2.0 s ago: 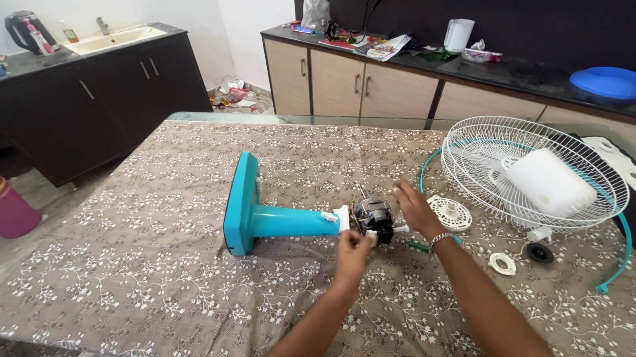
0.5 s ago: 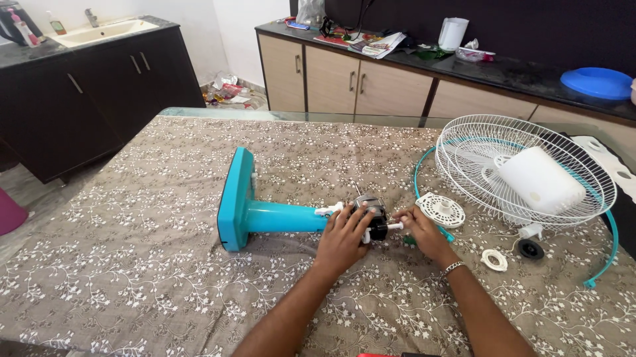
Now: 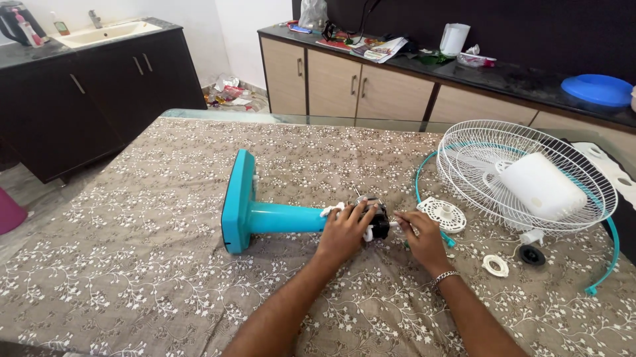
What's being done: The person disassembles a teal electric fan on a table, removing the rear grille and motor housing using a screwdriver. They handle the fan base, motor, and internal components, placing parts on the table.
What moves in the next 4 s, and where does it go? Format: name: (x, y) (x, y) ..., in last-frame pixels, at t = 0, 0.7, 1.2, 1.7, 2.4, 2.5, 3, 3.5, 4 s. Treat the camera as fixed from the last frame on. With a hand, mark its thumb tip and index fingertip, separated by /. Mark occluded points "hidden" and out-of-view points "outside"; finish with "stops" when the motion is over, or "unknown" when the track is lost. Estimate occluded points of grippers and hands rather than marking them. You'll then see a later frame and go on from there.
left hand: (361, 237)/(373, 206) (355, 225)/(364, 213) stops
right hand: (399, 222)/(396, 214) (393, 220)/(389, 211) (377, 215)/(373, 211) (375, 212)/(374, 211) (376, 210)/(372, 208) (376, 210)/(373, 208) (376, 209)/(373, 206) (375, 210)/(374, 204) (375, 210)/(379, 200)

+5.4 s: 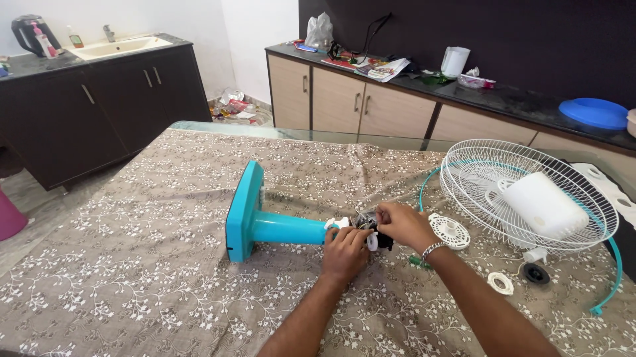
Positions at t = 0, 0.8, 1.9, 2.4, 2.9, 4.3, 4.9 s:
green-handled screwdriver: (417, 262) (417, 262) (417, 262) (435, 223) (402, 218) (393, 234) (384, 228)
right hand: (382, 228)/(385, 224) (380, 230)/(384, 225) (414, 264)/(419, 249) (426, 231)/(428, 228) (406, 220)/(412, 216) (387, 238)/(399, 229) (390, 237)/(390, 226)

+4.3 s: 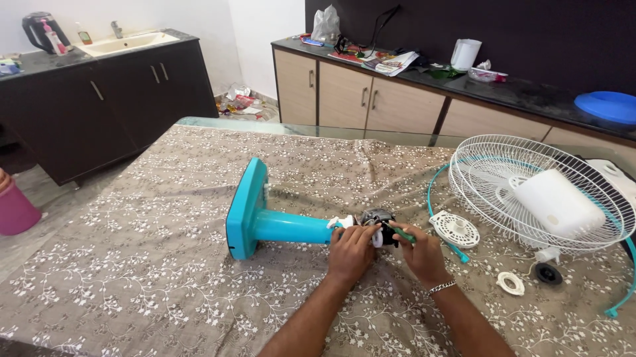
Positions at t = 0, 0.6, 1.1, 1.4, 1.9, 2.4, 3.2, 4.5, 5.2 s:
right hand: (393, 236)/(405, 226) (396, 234)/(396, 223) (391, 236)/(395, 225) (392, 238)/(394, 228) (403, 232)/(402, 219) (393, 238)/(392, 228) (392, 240)/(390, 234) (399, 243)/(400, 228) (390, 244)/(389, 235)

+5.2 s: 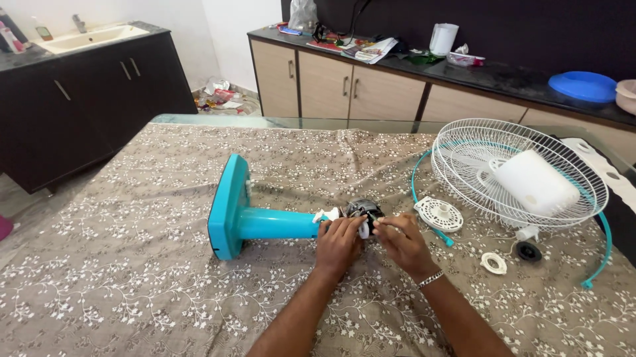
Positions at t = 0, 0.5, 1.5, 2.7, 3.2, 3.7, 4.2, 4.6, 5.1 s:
teal fan stand with motor: (279, 224) (279, 223) (279, 223) (282, 222) (280, 225) (280, 221) (278, 213) (273, 202) (279, 210)
green-handled screwdriver: (377, 220) (370, 218) (372, 221) (422, 247) stops
left hand: (357, 233)/(362, 215) (358, 233)/(363, 215) (356, 233)/(363, 216) (368, 254)/(360, 232) (289, 236)/(288, 241) (289, 214)/(290, 214) (282, 213)/(288, 212) (279, 198)/(300, 195) (291, 205)/(298, 202)
right hand: (377, 233)/(376, 224) (379, 232)/(378, 218) (380, 229)/(383, 226) (409, 240)/(417, 220) (372, 208)/(377, 209) (355, 194)/(353, 210) (365, 195)/(359, 201) (371, 195)/(364, 189) (371, 209)/(367, 203)

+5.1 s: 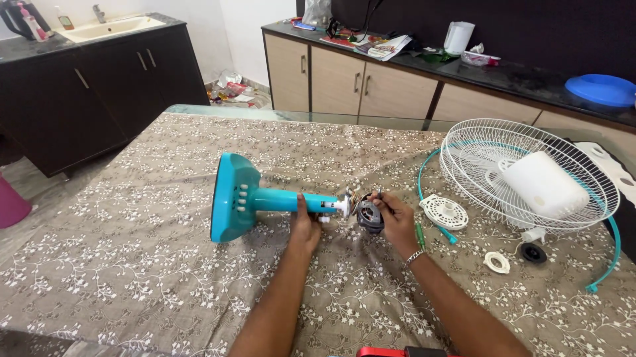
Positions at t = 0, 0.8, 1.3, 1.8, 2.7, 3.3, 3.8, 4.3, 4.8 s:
teal fan stand with motor: (284, 201) (287, 192) (283, 196) (283, 201) (291, 213) (289, 209) stops
round white perforated motor cover: (444, 212) (444, 212) (444, 212) (444, 212) (444, 212) (444, 209) (434, 203) (384, 205) (379, 211)
left hand: (297, 197)/(304, 195) (313, 195)/(289, 191) (304, 194)/(298, 194) (305, 198)/(310, 200) (378, 236)/(365, 197) (377, 239)/(363, 200) (377, 237)/(362, 199) stops
right hand: (376, 203)/(372, 197) (387, 192)/(383, 188) (378, 195)/(374, 190) (376, 206)/(372, 197) (383, 217)/(378, 208) (433, 216)/(459, 200) (420, 224)/(447, 190) (380, 242)/(389, 196) (387, 248)/(386, 202)

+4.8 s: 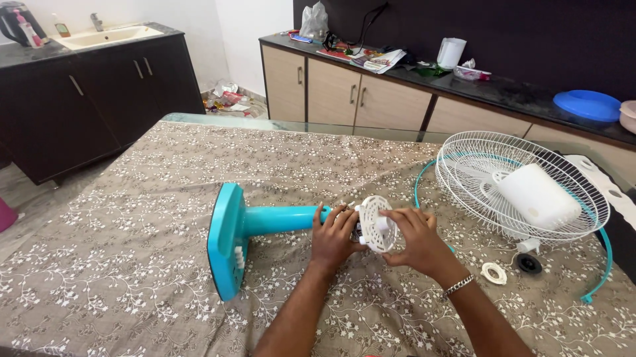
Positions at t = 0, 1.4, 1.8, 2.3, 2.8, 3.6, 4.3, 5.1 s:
left hand: (369, 248)/(357, 211) (378, 236)/(375, 220) (371, 230)/(372, 221) (375, 230)/(373, 223) stops
right hand: (384, 260)/(383, 214) (379, 231)/(378, 223) (378, 232)/(378, 223) (368, 258)/(388, 212) (371, 256)/(387, 213) (381, 246)/(398, 214) (435, 250)/(440, 251) (441, 243)/(443, 251)

